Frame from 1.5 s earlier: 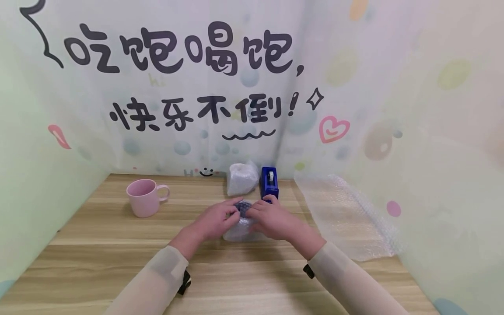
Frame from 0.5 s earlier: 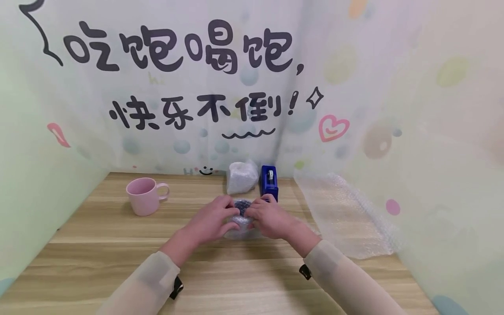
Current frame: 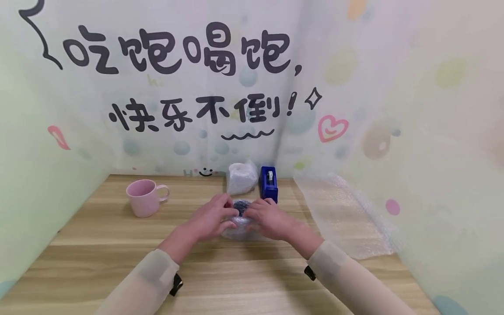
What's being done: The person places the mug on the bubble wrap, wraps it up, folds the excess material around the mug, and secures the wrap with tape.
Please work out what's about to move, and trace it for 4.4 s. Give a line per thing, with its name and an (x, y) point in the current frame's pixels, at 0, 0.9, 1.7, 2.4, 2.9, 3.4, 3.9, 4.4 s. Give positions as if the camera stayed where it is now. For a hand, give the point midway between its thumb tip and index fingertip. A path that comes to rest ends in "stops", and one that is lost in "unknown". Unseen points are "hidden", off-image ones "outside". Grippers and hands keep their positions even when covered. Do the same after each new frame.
left hand: (238, 221) (228, 210) (238, 212) (238, 214) (236, 211) (236, 210) (237, 211) (235, 203)
right hand: (245, 222) (246, 223) (245, 221) (242, 245) (246, 219) (245, 214) (245, 212) (241, 215)

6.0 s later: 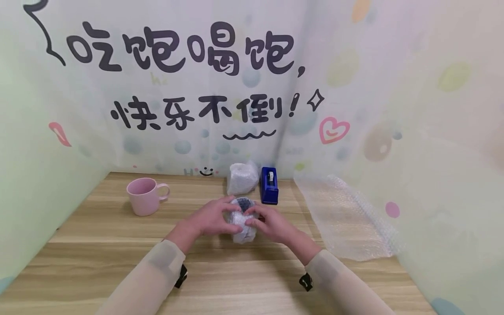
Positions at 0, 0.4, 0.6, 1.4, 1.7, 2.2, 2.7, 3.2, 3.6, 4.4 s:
right hand: (244, 220) (267, 187) (275, 183) (271, 185) (272, 182) (272, 180) (270, 184) (271, 186) (268, 190) (274, 196)

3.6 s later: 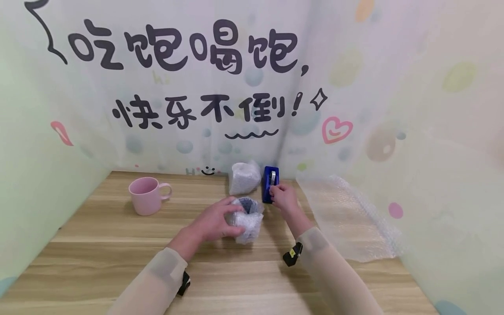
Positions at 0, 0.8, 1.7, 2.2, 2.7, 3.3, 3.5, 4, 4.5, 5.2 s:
strip of clear tape: (273, 182) (274, 186) (274, 207) (273, 211) (272, 214) hidden hidden hidden hidden (255, 198)
right hand: (271, 190) (276, 196) (273, 219) (270, 229) (275, 225) (271, 194) (272, 200) (272, 194) (271, 191) (251, 190)

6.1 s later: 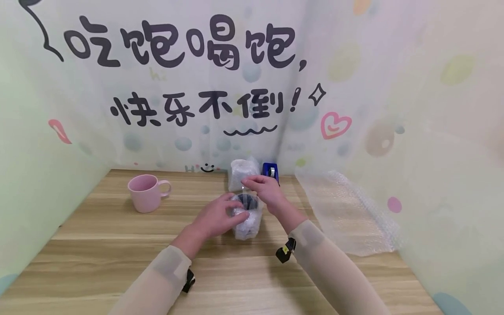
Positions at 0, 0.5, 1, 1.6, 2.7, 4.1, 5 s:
dark blue mug in bubble wrap: (247, 217) (247, 217) (246, 217) (247, 218) (247, 218) (232, 216) (208, 183)
left hand: (245, 212) (245, 215) (245, 215) (247, 212) (248, 215) (221, 211) (198, 189)
right hand: (241, 181) (241, 187) (242, 190) (241, 196) (241, 196) (248, 216) (219, 188)

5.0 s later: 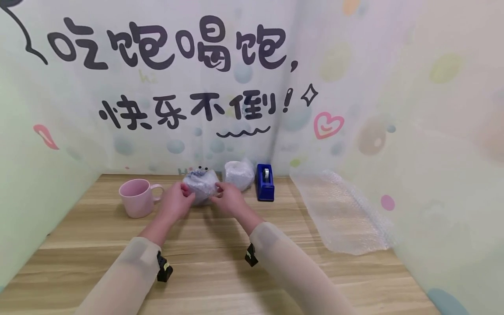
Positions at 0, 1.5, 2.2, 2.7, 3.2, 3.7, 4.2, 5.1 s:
dark blue mug in bubble wrap: (201, 186) (213, 178) stops
clear bubble wrap sheet: (340, 212) (340, 212) (342, 209) (340, 202) (313, 189) (250, 219) (235, 243) (237, 245)
left hand: (191, 193) (209, 201) (197, 214) (197, 216) (193, 211) (184, 198) (202, 246) (199, 245)
right hand: (213, 190) (261, 187) (316, 228) (318, 220) (300, 220) (280, 248) (267, 262) unknown

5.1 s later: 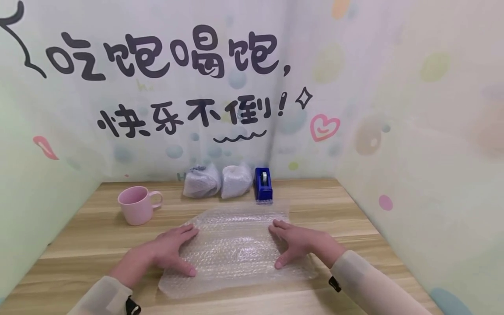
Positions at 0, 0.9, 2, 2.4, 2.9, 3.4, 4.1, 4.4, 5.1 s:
pink mug: (135, 206) (136, 204) (199, 185) (240, 207) (241, 217) (245, 222) stops
left hand: (196, 249) (134, 196) (199, 183) (239, 204) (242, 214) (244, 219) stops

